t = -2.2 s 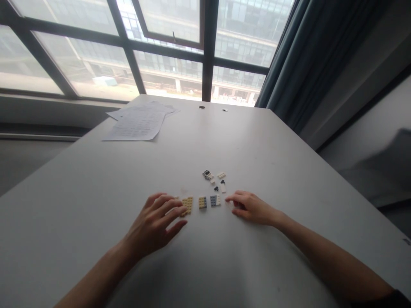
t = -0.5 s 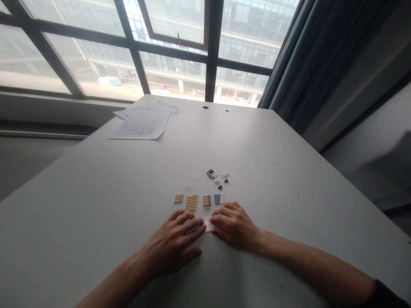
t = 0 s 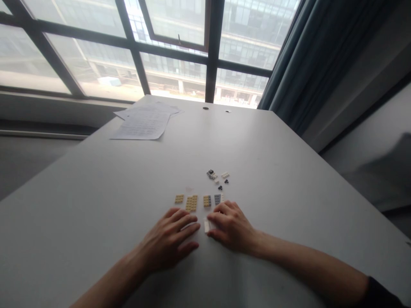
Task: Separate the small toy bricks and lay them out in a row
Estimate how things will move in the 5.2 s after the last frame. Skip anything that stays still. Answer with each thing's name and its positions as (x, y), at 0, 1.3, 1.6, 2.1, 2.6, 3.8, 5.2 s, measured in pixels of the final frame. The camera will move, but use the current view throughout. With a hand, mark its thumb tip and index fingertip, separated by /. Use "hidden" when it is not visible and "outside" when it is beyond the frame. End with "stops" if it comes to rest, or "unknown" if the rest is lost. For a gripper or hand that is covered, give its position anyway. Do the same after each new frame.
white flat tiles: (208, 225) (227, 214) (230, 211) (231, 210) (220, 215) stops
small black angled piece: (226, 181) (226, 181) (226, 181) (226, 181) (226, 181) (228, 181) (218, 188)
left hand: (196, 240)/(202, 228) (195, 239)/(199, 231) (194, 239)/(199, 231) (195, 239)/(199, 231) (195, 239)/(198, 232) (219, 186)/(222, 189) (211, 189)/(210, 191)
right hand: (206, 234)/(207, 220) (226, 219)/(226, 210) (230, 216)/(230, 206) (230, 215)/(230, 206) (219, 222)/(218, 211) (228, 181)/(226, 181) (219, 188)/(218, 188)

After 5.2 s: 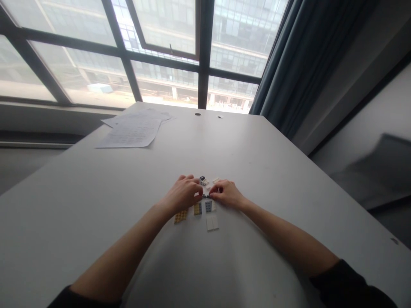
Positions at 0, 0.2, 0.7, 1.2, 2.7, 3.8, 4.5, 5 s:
long cream plate: (216, 181) (216, 181) (216, 181) (216, 180) (215, 202) stops
small white brick: (207, 188) (207, 188) (207, 188) (207, 188) (191, 191) hidden (220, 214) (220, 214)
left hand: (201, 196)/(201, 199) (201, 196)/(201, 199) (201, 196)/(200, 198) (197, 184)/(198, 184) (191, 193)/(192, 190) (178, 212)/(178, 210) (176, 214)/(177, 213) unknown
right hand: (210, 195)/(209, 195) (210, 195)/(209, 194) (210, 192)/(208, 192) (214, 183)/(219, 178) (221, 197)/(216, 188) (230, 204)/(227, 206) (221, 215)/(220, 216) (222, 215)/(220, 216)

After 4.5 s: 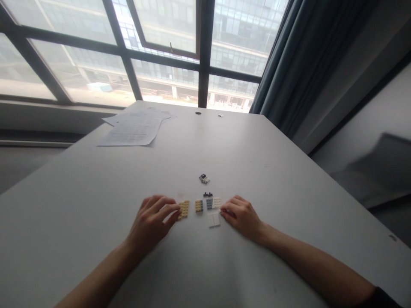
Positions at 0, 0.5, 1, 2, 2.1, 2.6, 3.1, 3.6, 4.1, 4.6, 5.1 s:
small cream brick: (206, 180) (206, 180) (206, 180) (218, 193) stops
small gray bricks: (201, 178) (201, 178) (201, 178) (201, 178) (201, 178) (201, 178) (202, 180) (203, 185) (199, 183) (192, 183) (187, 184)
right hand: (222, 212)/(221, 213) (223, 212)/(221, 213) (223, 209)/(221, 207) (218, 194)/(218, 195) (218, 195)/(217, 195) (209, 182)/(207, 180) (209, 183)/(209, 182) (207, 183)/(206, 183) (203, 182)/(200, 181) (198, 185)/(195, 185) (194, 183)/(192, 183)

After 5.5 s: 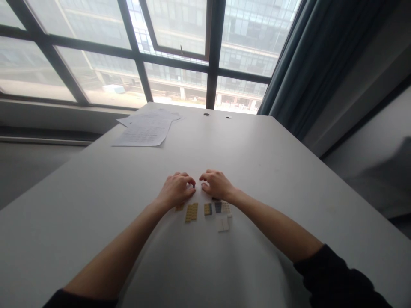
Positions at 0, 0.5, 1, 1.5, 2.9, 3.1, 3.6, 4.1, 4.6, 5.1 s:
small white brick: (230, 216) (230, 216) (230, 216) (230, 216) (230, 216) (230, 216) (230, 216) (230, 215) (284, 211) (286, 212)
black square brick: (211, 177) (211, 177) (211, 177) (211, 177) (218, 191) stops
small cream plate: hidden (207, 189) (221, 184) (230, 189) hidden (227, 193) stops
small gray bricks: (195, 187) (204, 190) (205, 189) (207, 194) stops
left hand: (194, 188)/(196, 187) (203, 191)/(203, 190) (205, 191)/(205, 188) (206, 197)/(208, 194) (186, 189)/(185, 187) (168, 193)/(169, 189) (164, 215)/(166, 213) stops
right hand: (205, 184)/(200, 181) (210, 190)/(207, 191) (223, 184)/(221, 184) (233, 187)/(231, 188) (218, 189)/(217, 190) (227, 187)/(225, 186) (252, 228)/(248, 227) (232, 239)/(228, 217) (287, 222)/(281, 212) (269, 227)/(267, 209)

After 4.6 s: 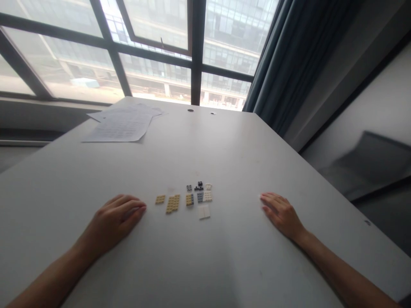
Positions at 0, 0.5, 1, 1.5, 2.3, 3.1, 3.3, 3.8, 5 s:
white flat tiles: (204, 212) (204, 212) (204, 212) (204, 212) (204, 212) (266, 210) (265, 207) (263, 207) hidden
gray and white brick group: (204, 198) (204, 198) (201, 197) (239, 188) (256, 188) stops
tan and gray brick group: (189, 199) (189, 199) (189, 199) (189, 199) (189, 199) (189, 199) (189, 199) (189, 199) (243, 191)
left hand: (143, 212)/(145, 210) (143, 212)/(145, 211) (142, 213)/(145, 212) (144, 214)/(145, 212) (143, 214)/(145, 211) (143, 214)/(144, 211) (142, 214)/(143, 211) (142, 212)/(144, 212) (155, 225)/(162, 203)
right hand: (264, 207)/(259, 199) (247, 212)/(245, 196) (186, 231)/(197, 198) (232, 210)/(234, 190) (234, 216)/(233, 194) (267, 228)/(262, 211) (269, 225)/(262, 211) (196, 233)/(200, 204) (244, 206)/(242, 190)

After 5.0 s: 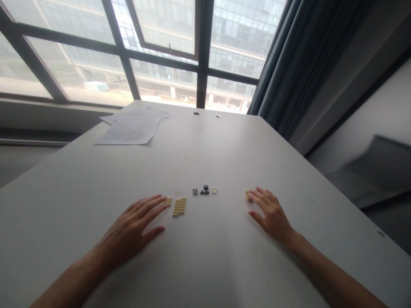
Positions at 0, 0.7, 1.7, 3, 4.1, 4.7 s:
small black angled piece: (202, 192) (202, 192) (202, 192) (202, 192) (202, 192) (224, 186)
black square brick: (206, 187) (206, 187) (206, 187) (207, 188) (249, 181) (249, 181)
small cream brick: (215, 192) (215, 192) (214, 192) (260, 186) stops
small cream plate: (215, 189) (215, 189) (215, 188) (259, 182) stops
large tan brick group: (180, 207) (227, 206) hidden hidden hidden (235, 201)
left hand: (162, 227)/(169, 205) (238, 249)/(235, 209) (202, 211)/(197, 190) (203, 212)/(200, 192) (202, 212)/(200, 192) (211, 204)/(208, 188)
right hand: (250, 211)/(248, 195) (259, 214)/(256, 200) (215, 199)/(210, 192) (211, 190)/(203, 188) (219, 196)/(211, 191) (231, 192)/(222, 188)

